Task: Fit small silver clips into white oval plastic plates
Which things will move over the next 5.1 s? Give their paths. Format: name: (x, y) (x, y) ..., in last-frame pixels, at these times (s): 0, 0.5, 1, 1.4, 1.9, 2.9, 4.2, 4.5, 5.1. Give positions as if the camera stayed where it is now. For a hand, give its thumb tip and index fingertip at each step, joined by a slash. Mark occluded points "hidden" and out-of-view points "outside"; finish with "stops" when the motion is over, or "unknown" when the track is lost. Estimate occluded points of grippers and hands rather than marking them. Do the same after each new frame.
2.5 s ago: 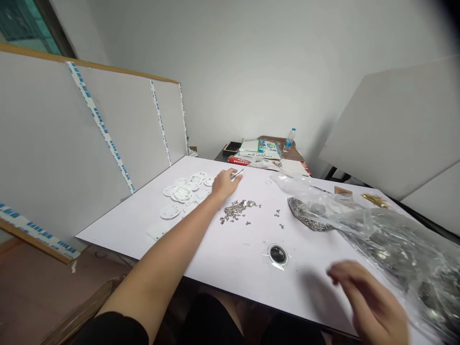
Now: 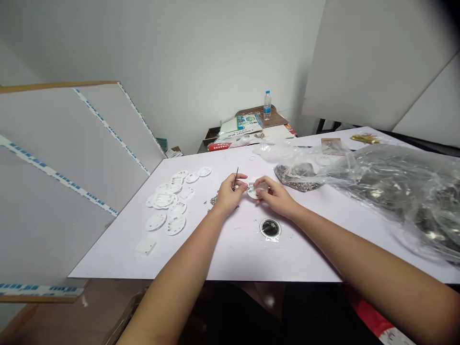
thin metal tool: (235, 178) (238, 180) (247, 186) (244, 183) (240, 185) (242, 187) (236, 182) (234, 181) (231, 181)
left hand: (248, 184)/(246, 178) (254, 186)/(250, 179) (255, 192)/(256, 186) (251, 186)/(252, 184) (249, 183)/(248, 182) (251, 186)/(252, 184) (247, 185)/(244, 185) stops
right hand: (257, 192)/(255, 187) (253, 190)/(253, 195) (256, 187)/(256, 192) (258, 185)/(258, 183) (255, 194)/(257, 177) (258, 186)/(265, 180) (256, 190)/(256, 185) stops

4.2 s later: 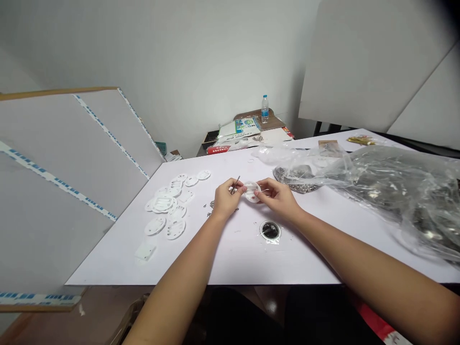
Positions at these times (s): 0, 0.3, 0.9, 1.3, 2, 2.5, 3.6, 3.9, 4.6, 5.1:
white oval plastic plate: (252, 192) (253, 189) (252, 190) (252, 192) (260, 198) stops
thin metal tool: (235, 185) (233, 183) (230, 184) (232, 185) (247, 199) (249, 199) (251, 198) (250, 200) stops
left hand: (246, 187)/(243, 187) (247, 187)/(245, 184) (245, 186)/(243, 186) (247, 189)/(244, 190) (246, 199)/(251, 198) (247, 200)/(254, 199) (248, 201)/(252, 204) (249, 202)/(254, 203) (249, 203)/(255, 203) (248, 203)/(253, 206)
right hand: (255, 193)/(255, 188) (257, 189)/(259, 183) (257, 190)/(257, 185) (252, 200)/(255, 189) (260, 206)/(253, 191) (259, 207)/(253, 195) (259, 207)/(258, 199) stops

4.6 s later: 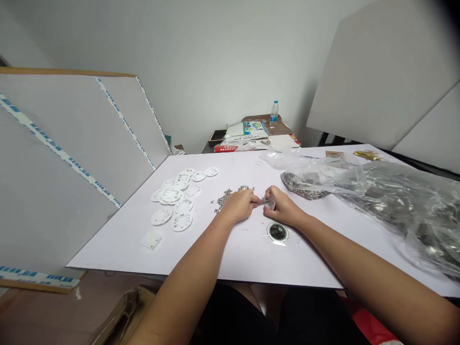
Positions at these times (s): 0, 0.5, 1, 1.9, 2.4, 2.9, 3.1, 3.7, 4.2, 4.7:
white oval plastic plate: (270, 202) (269, 201) (270, 201) (270, 202) (276, 192) (271, 190) (272, 191) (270, 195) stops
thin metal tool: (259, 202) (261, 202) (261, 202) (259, 202) (259, 188) (259, 186) (262, 190) (259, 191) stops
left hand: (258, 203)/(264, 204) (257, 203)/(261, 206) (258, 203)/(263, 206) (258, 202)/(263, 203) (266, 192)/(266, 188) (267, 191)/(263, 195) (270, 195)/(265, 194) (267, 199)/(257, 201) (265, 192)/(262, 188) (263, 192)/(260, 194)
right hand: (267, 208)/(268, 199) (268, 208)/(269, 200) (268, 208)/(269, 199) (267, 208)/(268, 199) (267, 197)/(276, 186) (277, 182)/(271, 191) (277, 183)/(270, 194) (270, 190)/(280, 201) (272, 187)/(274, 201) (268, 191)/(274, 204)

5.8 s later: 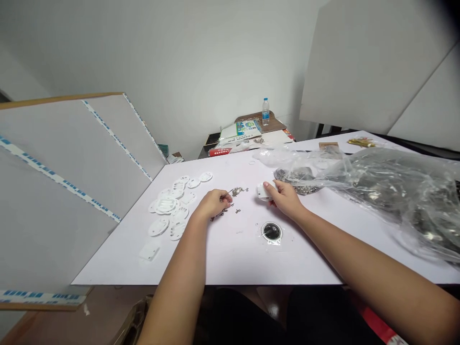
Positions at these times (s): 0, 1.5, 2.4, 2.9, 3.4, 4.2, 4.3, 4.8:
thin metal tool: (225, 196) (233, 195) (231, 196) (232, 195) (235, 196) (212, 204) (216, 207) (224, 266)
left hand: (230, 206)/(231, 204) (228, 204)/(231, 204) (231, 204)/(232, 205) (234, 204)/(233, 204) (232, 203)/(233, 205) (220, 210)/(221, 209) (221, 213)/(223, 212) (238, 288)/(243, 268)
right hand: (265, 183)/(269, 196) (259, 191)/(261, 189) stops

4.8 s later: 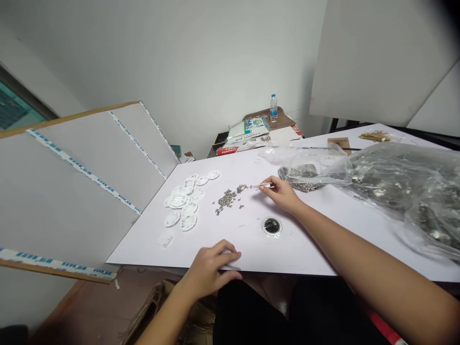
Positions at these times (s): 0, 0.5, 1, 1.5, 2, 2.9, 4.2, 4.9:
white oval plastic plate: (265, 186) (264, 189) (257, 189) (257, 192) (259, 191) (261, 190) (261, 189) (260, 193)
thin metal tool: (226, 253) (226, 226) (235, 180) (243, 184) (247, 188) (249, 188) (247, 187) (240, 185)
left hand: (238, 272)/(243, 256) (234, 227)/(236, 229) (249, 182)/(248, 181) (250, 188)/(252, 187) (253, 192)/(252, 190) (255, 191)/(255, 194) (256, 190)/(254, 191) (252, 194)/(248, 198)
right hand: (261, 187)/(263, 187) (258, 193)/(261, 189) (261, 194)/(257, 188) (263, 197)/(256, 187) (261, 196)/(258, 188) (261, 195)/(257, 181) (262, 194)/(260, 182) (261, 198)/(260, 184)

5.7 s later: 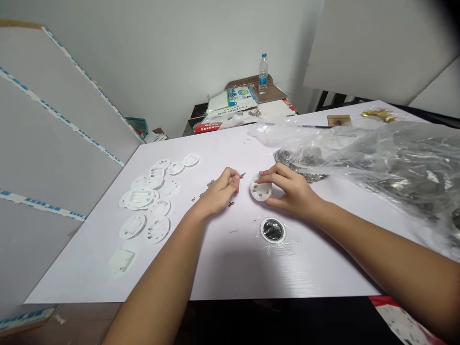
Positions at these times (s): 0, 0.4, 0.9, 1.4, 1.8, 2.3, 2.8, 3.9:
thin metal tool: (239, 177) (249, 196) (249, 196) (249, 196) (251, 194) (252, 195) (241, 182) (239, 181)
left hand: (242, 180)/(243, 180) (243, 195)/(251, 197) (244, 195)/(252, 197) (244, 197)/(251, 198) (243, 197)/(248, 202) (240, 199)/(247, 205) (248, 185)/(250, 178) (252, 186)/(249, 186)
right hand: (266, 195)/(258, 184) (267, 198)/(253, 187) (266, 199)/(253, 188) (266, 197)/(252, 187) (266, 197)/(254, 190) (266, 197)/(257, 193) (263, 186)/(264, 178) (259, 186)/(276, 198)

